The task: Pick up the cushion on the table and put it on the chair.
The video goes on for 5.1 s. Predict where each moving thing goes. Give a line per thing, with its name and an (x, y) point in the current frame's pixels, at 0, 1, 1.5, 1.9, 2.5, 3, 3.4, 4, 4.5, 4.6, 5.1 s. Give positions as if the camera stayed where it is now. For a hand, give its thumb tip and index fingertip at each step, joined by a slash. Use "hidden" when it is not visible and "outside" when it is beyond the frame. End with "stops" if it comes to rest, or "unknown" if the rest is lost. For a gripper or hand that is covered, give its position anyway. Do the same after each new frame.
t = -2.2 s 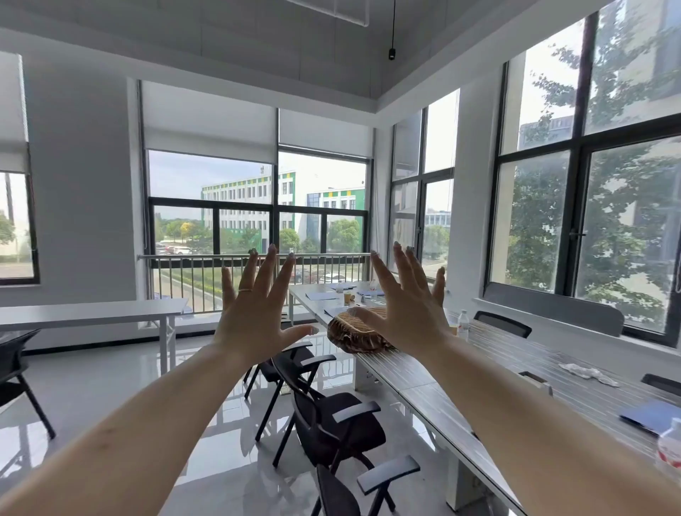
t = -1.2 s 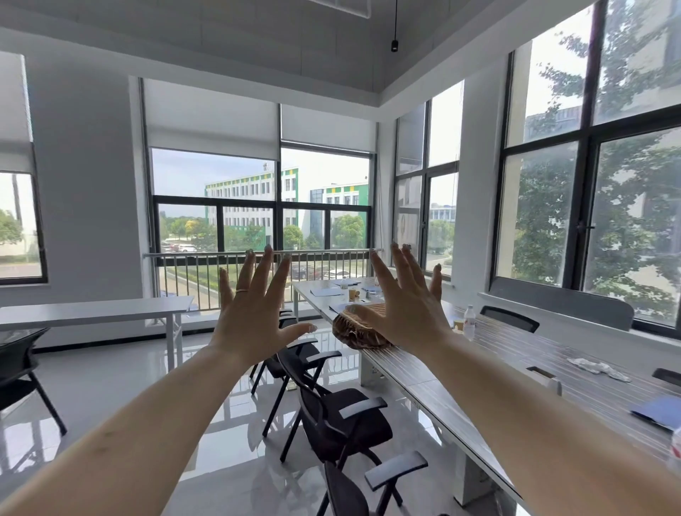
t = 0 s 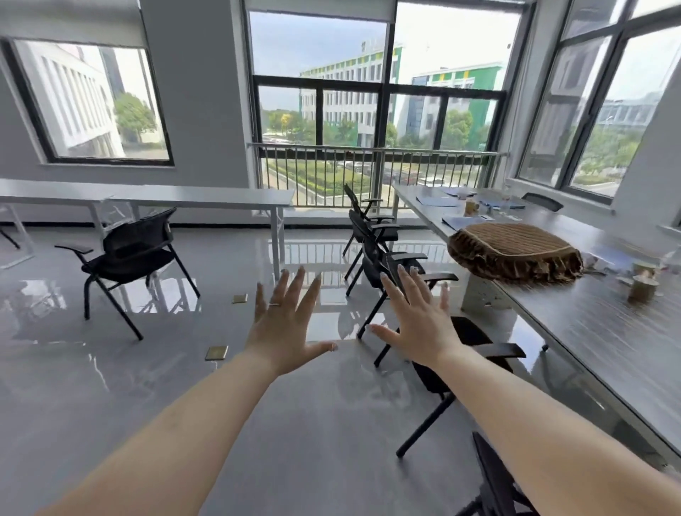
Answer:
brown quilted ruffled cushion: (517, 240) (517, 240) (517, 240) (517, 240) (517, 240) (517, 240) (510, 239) (484, 221) (422, 187) (405, 183) (354, 175)
left hand: (339, 339)/(313, 270) (329, 216)/(324, 191) (360, 196)/(358, 179) (388, 193)/(390, 180) (439, 199)/(448, 190) (481, 217)/(484, 217) (483, 232)/(481, 229) (463, 209)/(459, 212) (401, 178)/(396, 182) (385, 174)/(380, 178) (334, 169)/(330, 172)
right hand: (369, 326)/(384, 268) (341, 211)/(350, 198) (373, 198)/(384, 188) (403, 199)/(417, 191) (453, 207)/(472, 206) (504, 238)/(525, 242) (514, 251)/(538, 256) (510, 224)/(521, 229) (446, 192)/(456, 195) (429, 188)/(438, 191) (378, 177)/(386, 180)

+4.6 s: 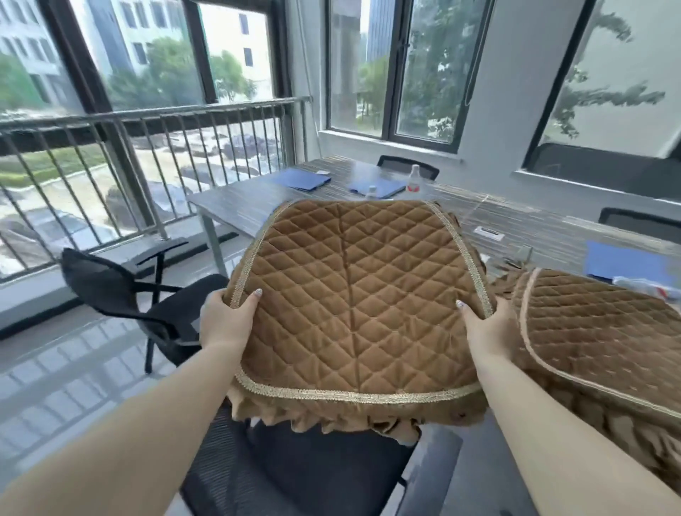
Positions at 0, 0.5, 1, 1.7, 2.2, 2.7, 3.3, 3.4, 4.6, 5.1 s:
brown quilted ruffled cushion: (356, 298) (120, 327) (71, 269) (92, 193) (141, 179) (145, 182) (141, 181) (148, 182) (180, 259) (203, 284)
left hand: (259, 285)/(235, 290) outside outside (12, 188)/(7, 189) (91, 187)/(81, 182) (128, 152)/(133, 136) (127, 131)/(125, 137) (122, 124)/(122, 130) (167, 235)/(165, 237) (191, 261)/(188, 258)
right hand: (461, 300)/(483, 299) (231, 298)/(265, 293) (166, 252)/(191, 249) (145, 182)/(162, 181) (168, 156)/(179, 153) (146, 153)/(146, 142) (168, 183)/(192, 175) (173, 199)/(202, 208) (216, 256)/(225, 265) (237, 288)/(245, 297)

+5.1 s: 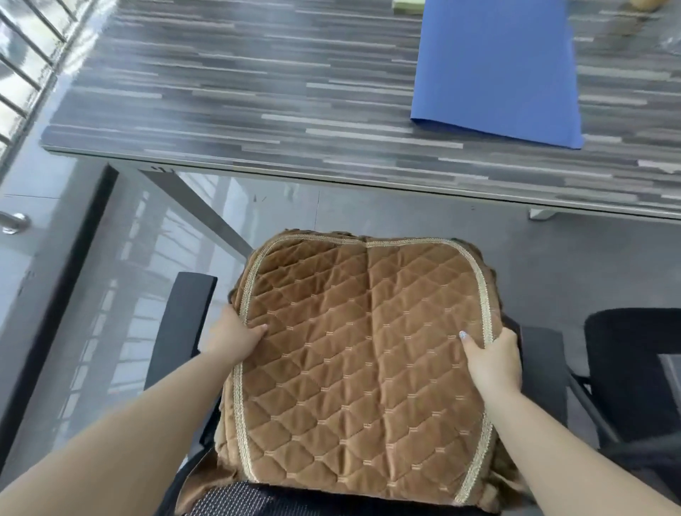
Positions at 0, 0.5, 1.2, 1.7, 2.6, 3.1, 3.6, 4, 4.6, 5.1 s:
brown quilted ruffled cushion: (364, 360) (366, 353) (359, 349) (327, 340) stops
left hand: (267, 323)/(237, 310) (288, 335)/(259, 328) (289, 334)/(257, 317) (335, 354)/(323, 334) unknown
right hand: (466, 330)/(492, 336) (447, 346)/(469, 350) (433, 342)/(462, 335) (468, 361)/(476, 343) unknown

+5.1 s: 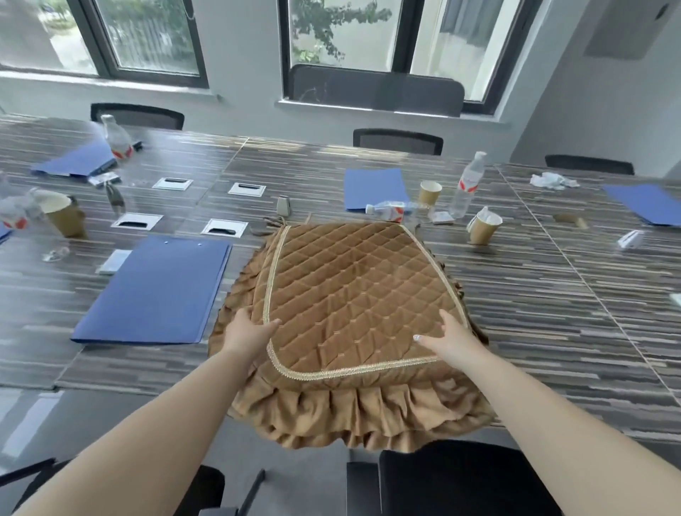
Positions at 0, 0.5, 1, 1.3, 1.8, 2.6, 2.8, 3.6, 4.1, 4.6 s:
brown quilted ruffled cushion: (356, 293) (352, 299) (317, 331) (239, 397) outside outside outside hidden outside outside
left hand: (281, 320)/(252, 308) (279, 295)/(241, 292) (218, 332)/(193, 342) (79, 451)/(39, 469) outside unknown
right hand: (412, 336)/(440, 310) (421, 311)/(449, 317) (404, 320)/(431, 318) (360, 349)/(393, 334) outside/(223, 462) outside outside outside outside outside

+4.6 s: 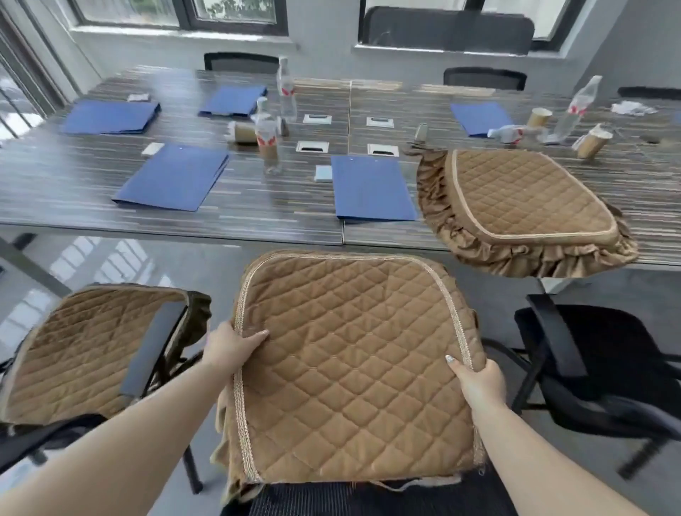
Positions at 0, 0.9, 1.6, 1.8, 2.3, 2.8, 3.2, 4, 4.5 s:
brown quilted ruffled cushion: (353, 362) (357, 374) (352, 370) (352, 368) (604, 365) stops
brown quilted ruffled cushion: (527, 194) (527, 194) (527, 194) (527, 194) (527, 194) (527, 194) (527, 194) (527, 194) (491, 220)
left hand: (272, 330)/(244, 334) (303, 366)/(288, 366) (300, 362)/(276, 359) (307, 361)/(285, 359) (367, 341)/(361, 333) (511, 363)/(496, 352) outside (558, 207)/(538, 206) (484, 198)/(450, 191)
right hand: (447, 357)/(465, 367) (417, 385)/(430, 391) (409, 383)/(423, 382) (407, 369)/(425, 366) (452, 362)/(462, 350) (663, 433)/(659, 415) outside outside/(678, 228) (593, 205)/(604, 205)

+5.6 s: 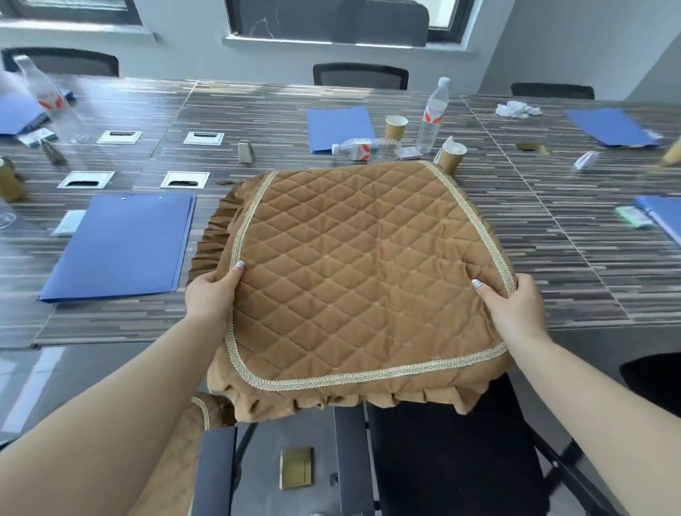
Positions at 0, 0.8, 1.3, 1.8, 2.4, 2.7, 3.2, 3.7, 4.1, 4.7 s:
brown quilted ruffled cushion: (364, 271) (674, 432) (615, 394) outside (611, 417) (608, 413) outside outside (500, 462) (459, 442)
left hand: (242, 260)/(236, 271) (508, 473)/(449, 455) (495, 491)/(451, 489) outside/(664, 389) (636, 423)/(603, 410) (546, 430)/(505, 409) (492, 506)/(435, 505) (458, 498)/(406, 475) (409, 448)/(377, 420) (389, 444)/(368, 426)
right hand: (477, 280)/(498, 278) outside outside outside outside outside outside outside (582, 422)/(590, 435) (528, 442)/(546, 449)

